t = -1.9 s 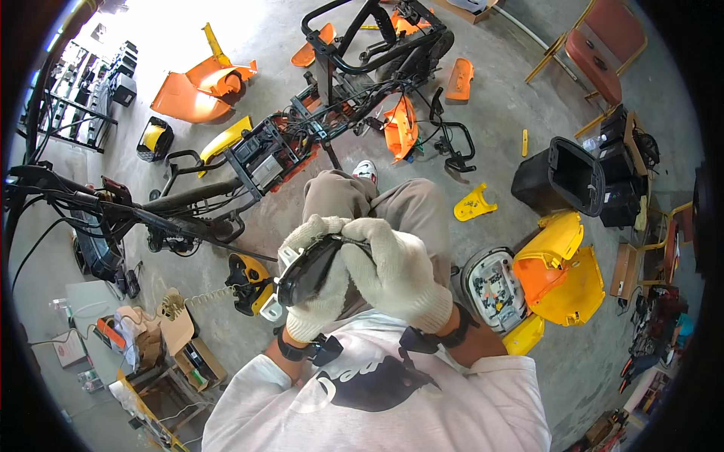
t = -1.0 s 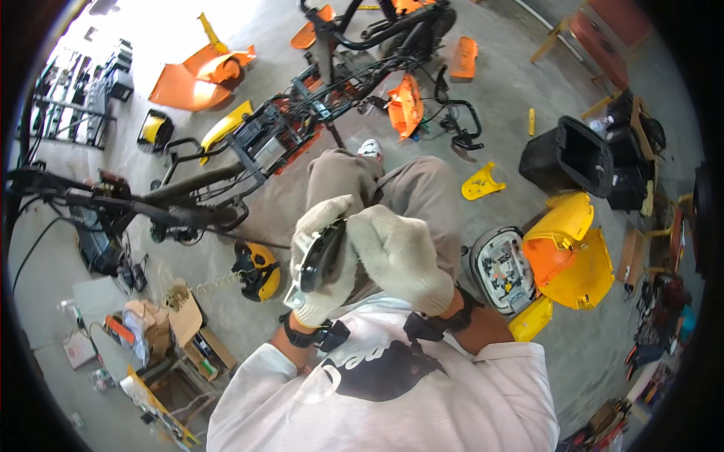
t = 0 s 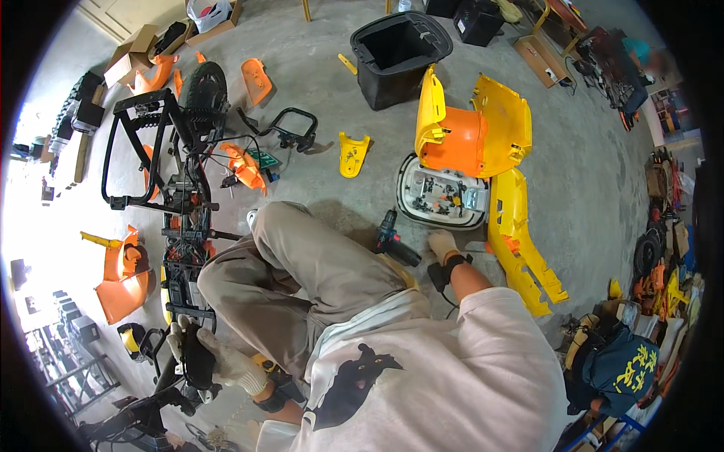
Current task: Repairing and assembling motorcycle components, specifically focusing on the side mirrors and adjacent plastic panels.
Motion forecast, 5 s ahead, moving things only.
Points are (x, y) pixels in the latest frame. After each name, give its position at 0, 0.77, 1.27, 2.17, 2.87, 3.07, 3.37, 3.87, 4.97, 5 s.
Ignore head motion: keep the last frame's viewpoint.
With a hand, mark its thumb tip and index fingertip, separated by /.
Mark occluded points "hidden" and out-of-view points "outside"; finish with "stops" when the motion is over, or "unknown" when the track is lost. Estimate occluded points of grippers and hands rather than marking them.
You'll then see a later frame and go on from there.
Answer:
black oval instrument display with white tabs: (196, 358) (197, 372) (205, 380) (203, 378) (182, 369) (178, 361) (164, 337) (163, 331) (175, 374) (175, 373)
thin metal screwdriver bit: hidden hidden hidden hidden (371, 179) (368, 167) (366, 165) (363, 164) (354, 157) (351, 157)
left hand: (199, 332)/(173, 332) (196, 345)/(174, 341) (206, 360)/(185, 349) (195, 362)/(174, 347) (174, 346)/(157, 347) (170, 341)/(150, 347) (161, 316)/(144, 330) (161, 310)/(146, 323) (170, 356)/(155, 356) (170, 356)/(155, 354)
right hand: (426, 242)/(424, 241) (410, 240)/(407, 233) (419, 228)/(420, 227) (411, 239)/(413, 234) (372, 183)/(375, 186) (369, 172)/(371, 176) (366, 166)/(370, 170) (362, 165)/(368, 168) (358, 159)/(357, 165) (356, 159)/(355, 165)

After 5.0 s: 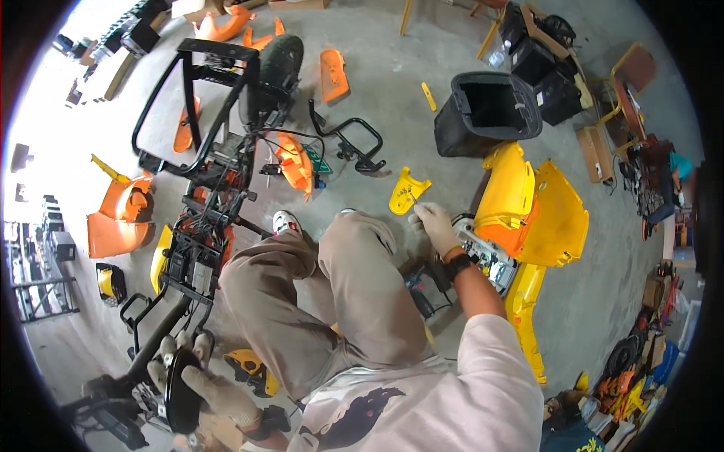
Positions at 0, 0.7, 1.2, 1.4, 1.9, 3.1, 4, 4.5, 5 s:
black oval instrument display with white tabs: (183, 391) (201, 398) (202, 398) (201, 396) (201, 394) (209, 388) (204, 395) (201, 398) (193, 395)
thin metal screwdriver bit: (414, 200) (324, 320) (263, 371) (266, 362) (266, 358) (260, 368) (264, 377) (260, 382) (254, 378)
left hand: (183, 375)/(158, 359) (216, 414)/(190, 354) (213, 415)/(195, 354) (212, 412)/(195, 353) (214, 410)/(195, 350) (238, 393)/(204, 350) (234, 402)/(197, 354) (236, 401)/(188, 358) (224, 397)/(183, 360)
right hand: (418, 204)/(414, 210) (342, 330)/(330, 319) (283, 378)/(266, 363) (287, 370)/(272, 357) (287, 365)/(272, 352) (281, 377)/(271, 364) (279, 381)/(270, 369) (278, 387)/(266, 373) (276, 386)/(262, 370)

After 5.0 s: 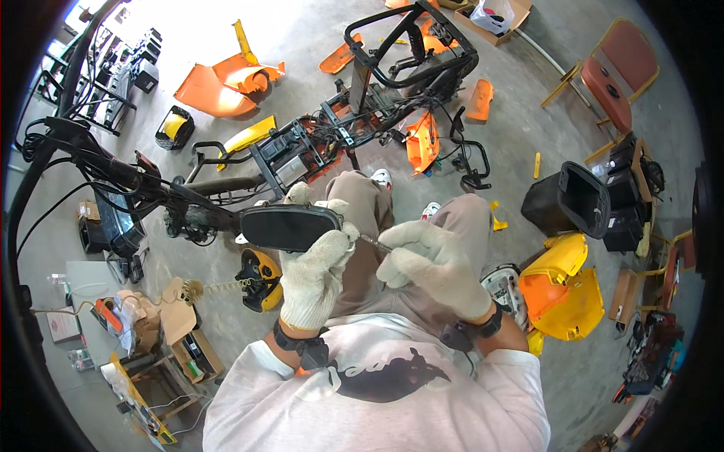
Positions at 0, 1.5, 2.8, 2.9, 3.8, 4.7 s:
black oval instrument display with white tabs: (290, 227) (286, 228) (291, 238) (291, 239) (302, 255) (308, 253)
thin metal screwdriver bit: (376, 243) (361, 237) (365, 220) stops
left hand: (340, 240)/(302, 194) (339, 237)/(299, 194) (328, 240)/(303, 198) (331, 241)/(303, 199) (346, 253)/(307, 208) (349, 253)/(316, 210)
right hand: (397, 258)/(386, 241) (370, 248)/(369, 233) (383, 228)/(379, 215) (379, 230)/(378, 213) (372, 236)/(372, 220) (371, 229)/(370, 201)

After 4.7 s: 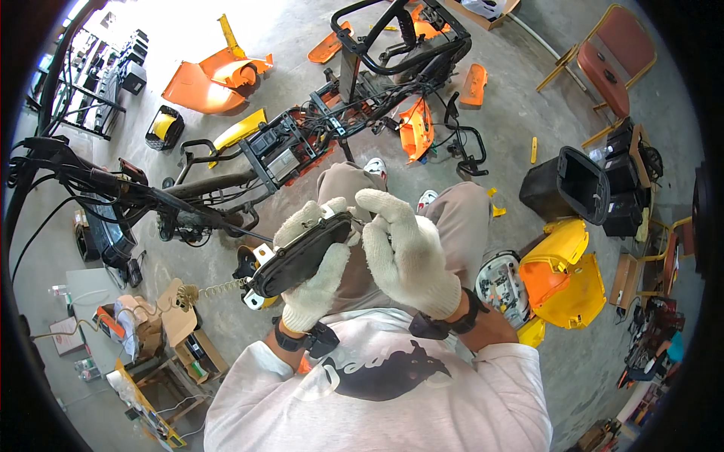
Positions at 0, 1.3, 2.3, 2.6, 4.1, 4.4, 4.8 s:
black oval instrument display with white tabs: (300, 254) (305, 260) (306, 262) (308, 257) (288, 233) (263, 217) (281, 215)
left hand: (343, 252)/(306, 208) (349, 255)/(317, 212) (350, 255)/(320, 213) (346, 254)/(321, 215) (300, 229)/(296, 194) (239, 214)/(255, 180) (254, 224)/(279, 176)
right hand: (365, 226)/(363, 197) (371, 225)/(372, 188) (368, 225)/(370, 191) (365, 225)/(368, 189) (472, 220)/(466, 208) (479, 233)/(473, 226) (470, 226)/(465, 211)

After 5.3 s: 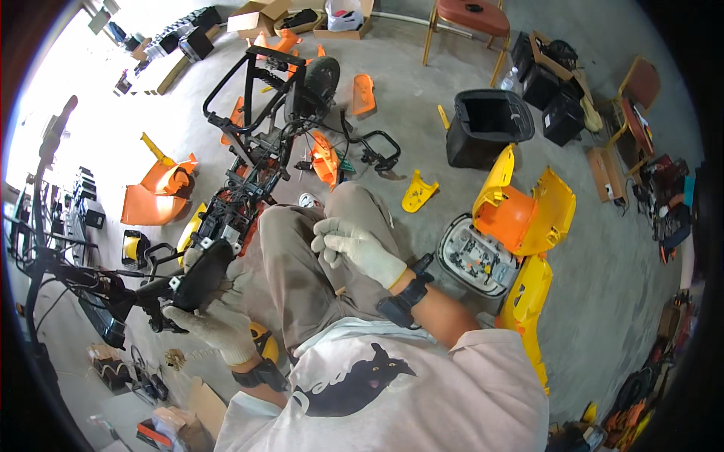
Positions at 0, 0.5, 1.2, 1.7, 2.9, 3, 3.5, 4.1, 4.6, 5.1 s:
black oval instrument display with white tabs: (204, 276) (208, 286) (201, 302) (181, 273) (201, 260) (202, 261) (210, 263) (212, 263) (217, 262) (216, 272)
left hand: (166, 312)/(184, 259) (173, 319)/(181, 282) (179, 314)/(190, 287) (161, 283)/(191, 250) (181, 270)/(210, 239) (180, 271)/(209, 241) (187, 276)/(216, 243) (189, 272)/(219, 243) (193, 268)/(223, 240) (192, 280)/(221, 250)
right hand: (328, 238)/(316, 230) (238, 283)/(229, 275) (192, 287)/(191, 267) (281, 205)/(276, 197) (454, 256)/(452, 259) (454, 251)/(451, 253) (433, 233)/(432, 224) (424, 203)/(413, 203) (425, 221)/(420, 213) (432, 262)/(432, 263)

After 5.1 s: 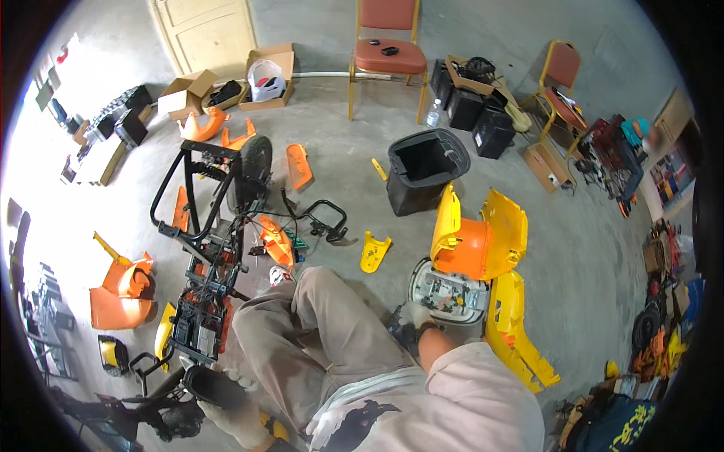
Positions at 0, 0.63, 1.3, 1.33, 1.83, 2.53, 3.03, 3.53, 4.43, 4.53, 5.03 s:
black oval instrument display with white tabs: (214, 386) (207, 376) (209, 369) (209, 369) (211, 369) (214, 361) (214, 364) (224, 361) (228, 383) (227, 387) (223, 388)
left hand: (194, 399)/(210, 364) (194, 387)/(207, 351) (196, 381)/(209, 346) (196, 381)/(210, 346) (201, 377)/(212, 347) (203, 371)/(217, 342) (209, 380)/(212, 340) (228, 372)/(216, 342) (234, 390)/(224, 370) (234, 392)/(226, 372) (219, 396)/(215, 370)
right hand: (405, 311)/(405, 312) (431, 317)/(427, 321) (424, 322)/(423, 327) (424, 323)/(423, 328) (445, 330)/(441, 334) (439, 327)/(434, 332) (426, 335)/(427, 337) (423, 330)/(419, 336) (411, 330)/(410, 332) (414, 331)/(412, 332) (424, 348)/(425, 354)

